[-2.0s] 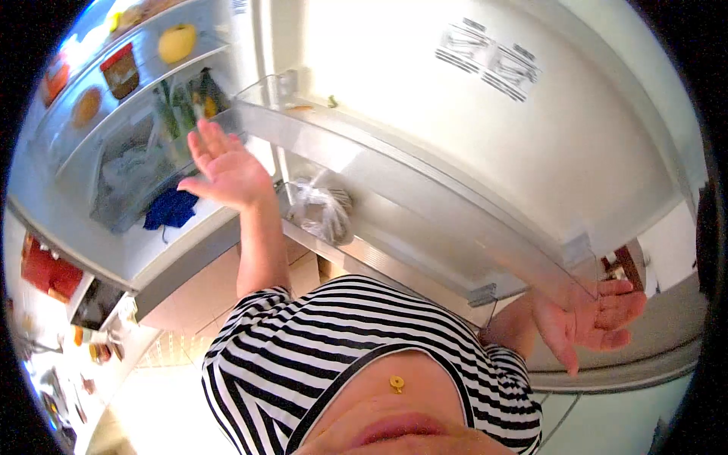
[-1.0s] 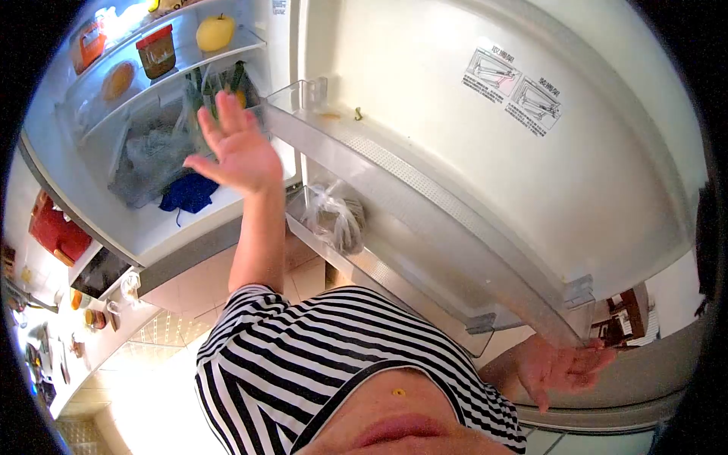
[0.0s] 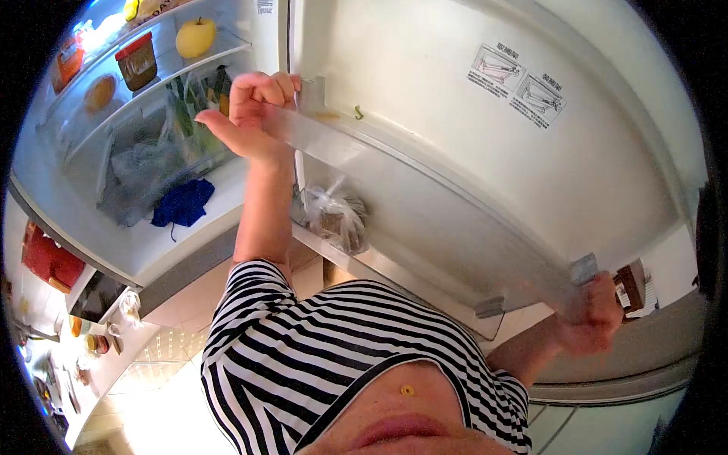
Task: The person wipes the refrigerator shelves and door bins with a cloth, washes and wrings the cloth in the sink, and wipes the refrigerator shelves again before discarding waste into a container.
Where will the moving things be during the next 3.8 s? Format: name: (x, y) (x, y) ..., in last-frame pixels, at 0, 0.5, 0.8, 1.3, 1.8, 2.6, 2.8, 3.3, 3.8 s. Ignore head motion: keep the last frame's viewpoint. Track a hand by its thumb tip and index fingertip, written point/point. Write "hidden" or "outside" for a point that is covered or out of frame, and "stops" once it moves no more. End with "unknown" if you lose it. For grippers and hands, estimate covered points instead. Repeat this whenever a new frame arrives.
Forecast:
left hand: (193, 121)/(263, 78) (197, 123)/(264, 77) (197, 116)/(265, 72) (201, 104)/(269, 69) (201, 102)/(259, 58) (181, 111)/(232, 61) (182, 112)/(234, 60) (179, 112)/(231, 59) (181, 111)/(227, 56)
right hand: (597, 359)/(588, 315) (583, 363)/(593, 311) (593, 335)/(591, 302) (593, 339)/(592, 306) (598, 322)/(600, 293) (594, 299)/(592, 288) (575, 318)/(581, 298) (586, 301)/(589, 287) (592, 306)/(589, 287)

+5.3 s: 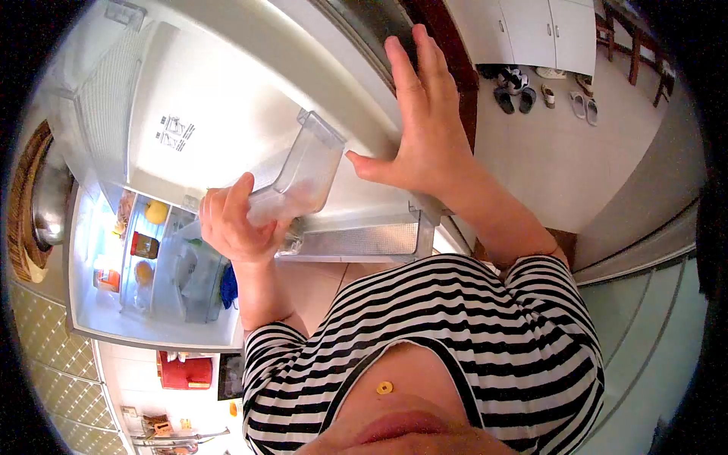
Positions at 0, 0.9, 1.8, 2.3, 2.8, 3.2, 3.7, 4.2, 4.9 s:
left hand: (298, 194)/(246, 173) (296, 205)/(257, 185) (267, 136)/(290, 97) (326, 269)/(326, 255) (330, 191)/(320, 170) (344, 193)/(330, 173) (178, 290)/(168, 262) (177, 267)/(157, 231) (173, 270)/(163, 229)
right hand: (357, 146)/(390, 33) (359, 143)/(387, 31) (336, 141)/(346, 36) (338, 137)/(310, 74) (344, 137)/(332, 77) (333, 134)/(331, 80) (332, 188)/(348, 96) (326, 286)/(276, 196) (320, 272)/(282, 190)

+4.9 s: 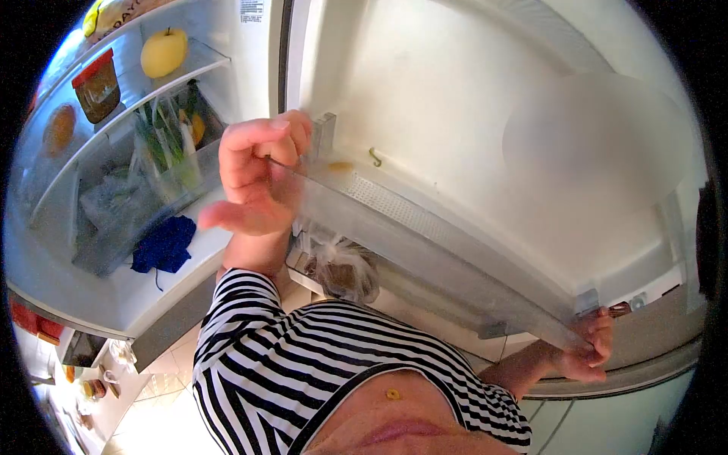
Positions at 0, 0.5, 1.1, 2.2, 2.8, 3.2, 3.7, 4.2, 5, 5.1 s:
left hand: (197, 244)/(278, 131) (180, 211)/(275, 115) (172, 188)/(283, 116) (215, 251)/(269, 128) (189, 226)/(270, 123) (178, 204)/(244, 109) (172, 197)/(239, 95) (174, 199)/(227, 99) (202, 229)/(247, 105) (196, 226)/(242, 103)
right hand: (598, 381)/(596, 341) (595, 380)/(591, 342) (604, 347)/(599, 331) (601, 333)/(600, 319) (598, 344)/(594, 326) (598, 346)/(595, 329) (619, 358)/(603, 346) (610, 349)/(597, 337) (562, 412)/(584, 378) (452, 388)/(500, 341)

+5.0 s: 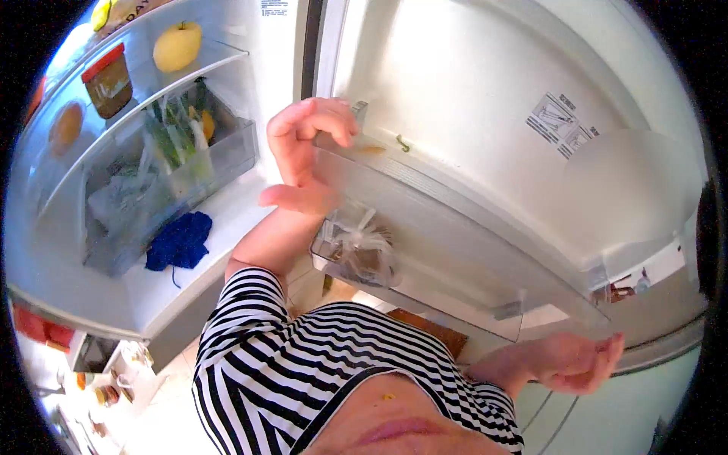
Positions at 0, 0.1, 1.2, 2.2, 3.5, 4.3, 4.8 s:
left hand: (256, 215)/(305, 96) (249, 213)/(300, 93) (296, 202)/(343, 151) (283, 204)/(357, 155) (238, 195)/(321, 124) (304, 194)/(297, 174) (333, 221)/(334, 205)
right hand: (588, 366)/(602, 335) (502, 342)/(536, 297) (406, 193)/(424, 204) (405, 201)/(420, 207) (421, 253)/(435, 251) (523, 315)/(520, 300) (505, 326)/(530, 308)

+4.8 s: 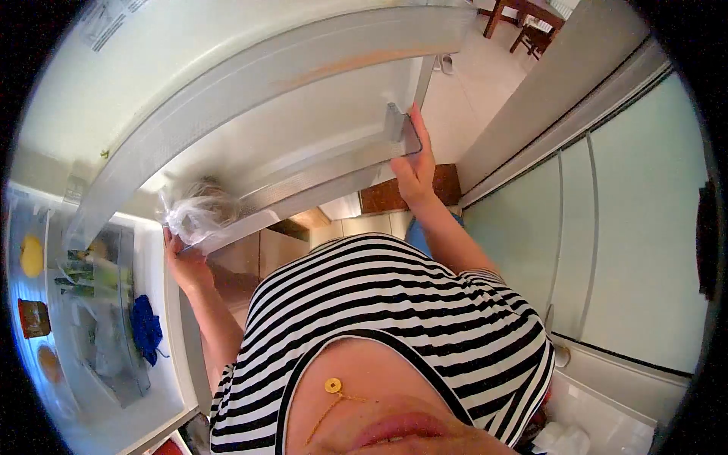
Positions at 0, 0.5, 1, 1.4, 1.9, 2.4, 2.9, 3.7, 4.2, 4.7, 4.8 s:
left hand: (169, 230)/(172, 214) (176, 237)/(171, 217) (168, 234)/(171, 219) (161, 242)/(162, 231) (155, 234)/(143, 229) (155, 236)/(143, 231) (74, 290)/(46, 291) (65, 322)/(36, 297) (261, 310)/(243, 301) (306, 390)/(293, 387) (315, 415)/(302, 414)
right hand: (393, 155)/(412, 110) (407, 140)/(401, 107) (405, 132)/(397, 109) (515, 145)/(520, 56) (530, 104)/outside (528, 109)/outside (447, 22)/outside (400, 27)/(399, 13) (312, 223)/(299, 213) (250, 360)/(233, 363) (219, 384)/(205, 385)

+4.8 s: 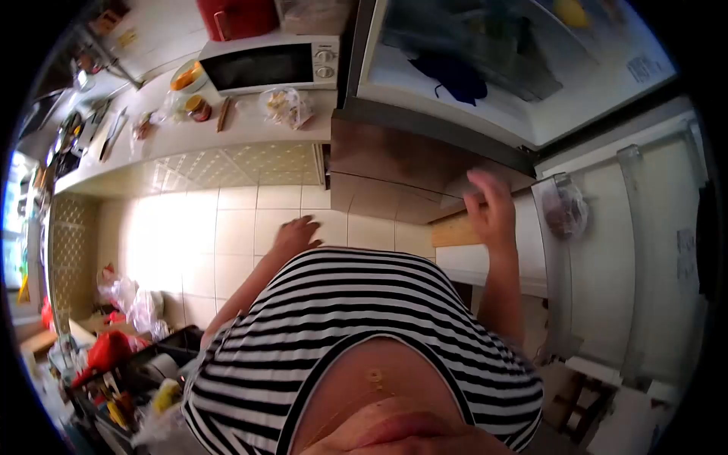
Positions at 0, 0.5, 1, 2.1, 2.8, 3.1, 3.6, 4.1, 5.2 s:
blue cloth: (450, 76) (413, 79) (499, 202) (623, 169) (623, 153) (624, 213) (621, 156) (629, 173) (636, 218)
left hand: (320, 240)/(319, 222) (274, 228)/(269, 205) (491, 235)/(514, 182) (627, 171)/(638, 150) (620, 173)/(629, 147) (622, 169)/(630, 137) (622, 170)/(624, 119) (622, 171)/(625, 120) (620, 169)/(620, 101)
right hand: (471, 187)/(476, 170) (431, 64)/(427, 64) (547, 283)/(570, 237) (634, 181)/(636, 168) (636, 170)/(638, 166) (644, 227)/(643, 209) (634, 168)/(635, 160) (641, 179)/(640, 174) (645, 223)/(640, 223)

